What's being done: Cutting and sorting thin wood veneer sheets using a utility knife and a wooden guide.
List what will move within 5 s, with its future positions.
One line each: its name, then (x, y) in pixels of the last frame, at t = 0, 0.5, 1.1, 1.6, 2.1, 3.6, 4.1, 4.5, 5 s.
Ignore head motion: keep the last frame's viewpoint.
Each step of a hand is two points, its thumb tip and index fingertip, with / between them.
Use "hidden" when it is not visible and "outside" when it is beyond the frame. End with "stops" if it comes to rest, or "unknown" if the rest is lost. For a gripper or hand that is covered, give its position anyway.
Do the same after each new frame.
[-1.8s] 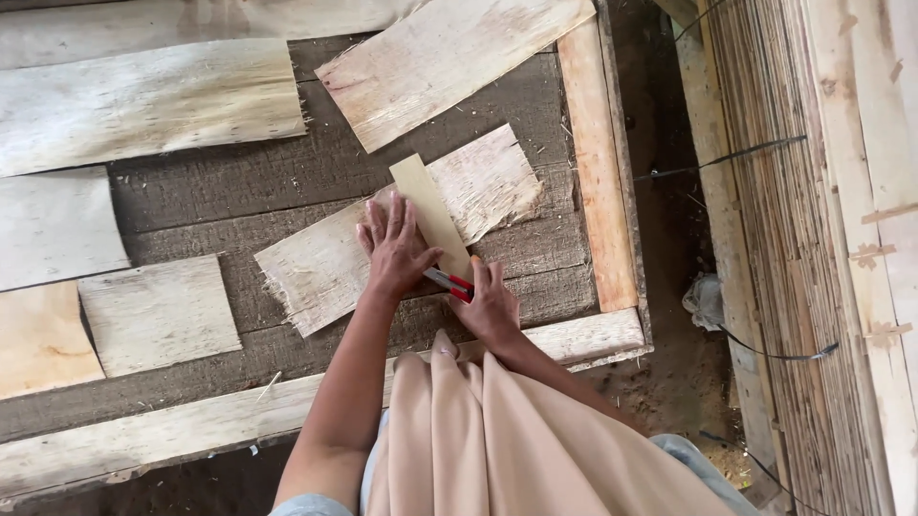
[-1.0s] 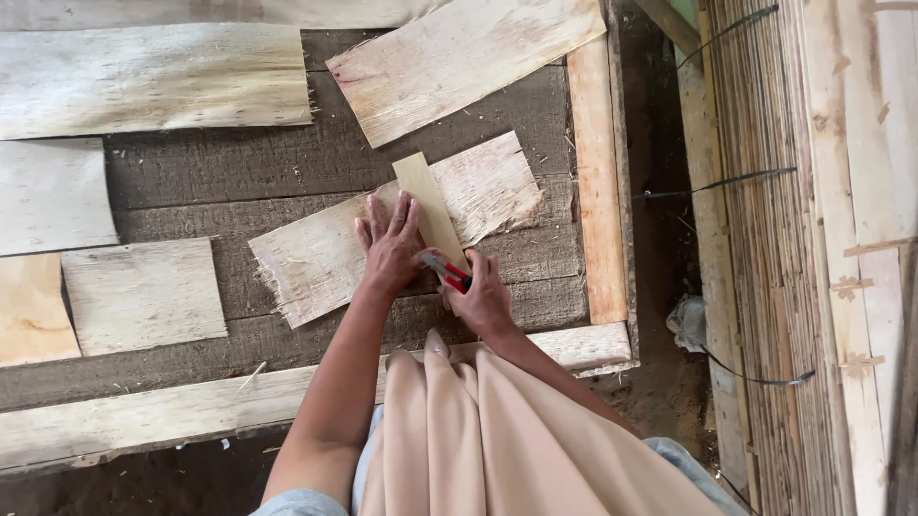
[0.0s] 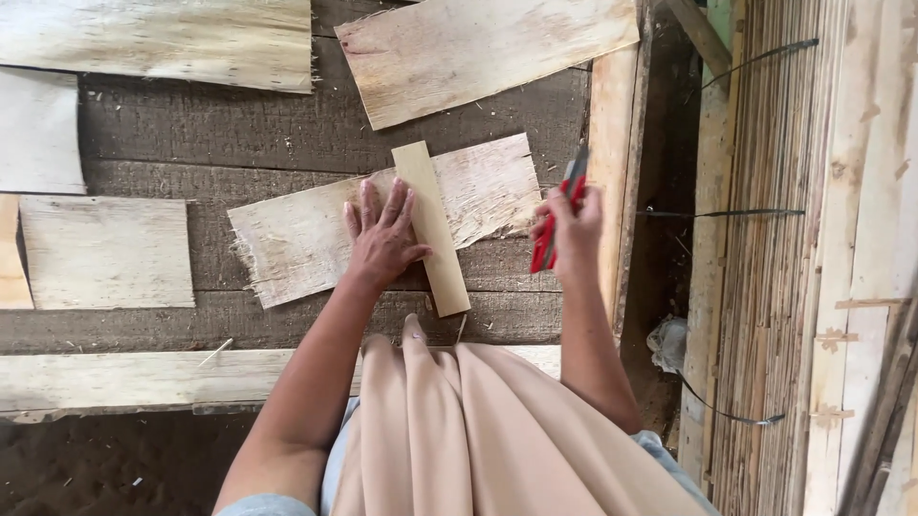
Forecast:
red utility knife: (561, 208) (551, 208) (454, 238) (536, 187) (443, 185) (453, 243) (455, 258) (463, 277) (434, 178)
right hand: (553, 188)/(565, 190) (546, 192)/(547, 196) (447, 261)/(454, 227) (528, 174)/(529, 175) (442, 196)/(452, 193) (454, 259)/(460, 255) (459, 276)/(464, 270) (467, 293)/(477, 282) (430, 189)/(439, 188)

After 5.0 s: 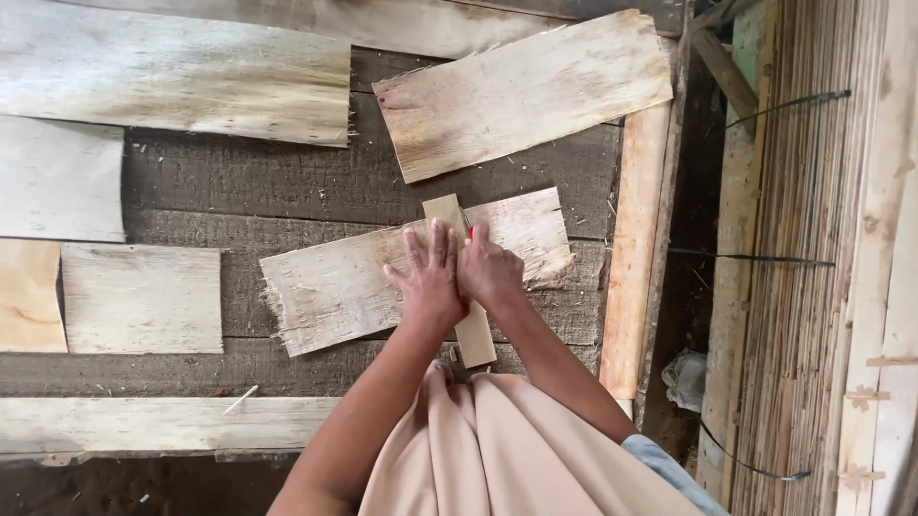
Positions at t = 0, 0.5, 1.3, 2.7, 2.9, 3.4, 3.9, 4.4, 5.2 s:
red utility knife: (469, 232) (470, 233) (477, 259) (471, 230) (473, 245) (488, 297) (494, 313) (487, 298) (509, 317)
right hand: (466, 244)/(474, 241) (466, 245)/(476, 240) (477, 276)/(484, 274) (466, 242)/(476, 237) (473, 258)/(482, 254) (492, 319)/(499, 302) (500, 337)/(505, 331) (486, 311)/(495, 308) (502, 328)/(513, 332)

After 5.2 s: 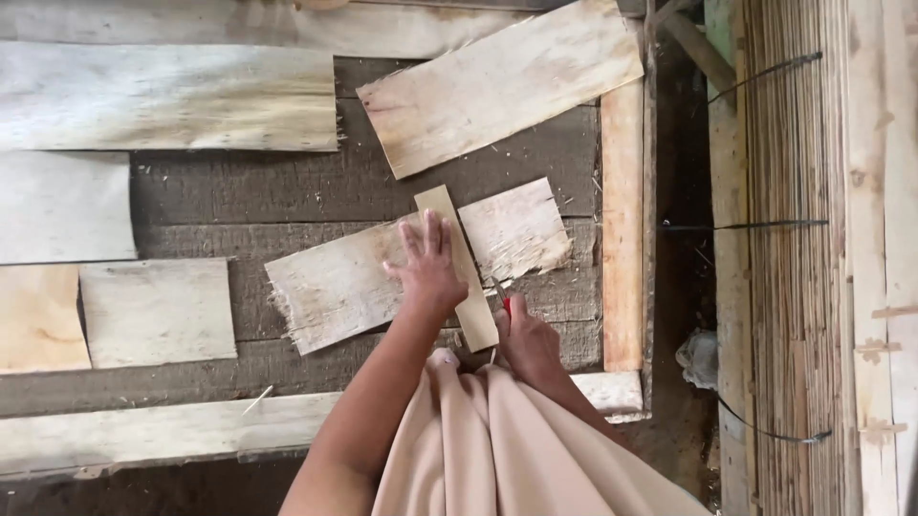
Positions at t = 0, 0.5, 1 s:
red utility knife: (505, 302) (535, 278) (535, 282)
wooden guide strip: (460, 267) (510, 226) (510, 234)
ragged-edged veneer sheet: (354, 284) (364, 275) (410, 233)
left hand: (464, 286)/(444, 225) (424, 261)/(402, 211) (361, 180)/(349, 169)
right hand: (499, 313)/(511, 317) (509, 298)/(541, 274) (517, 274)/(534, 274)

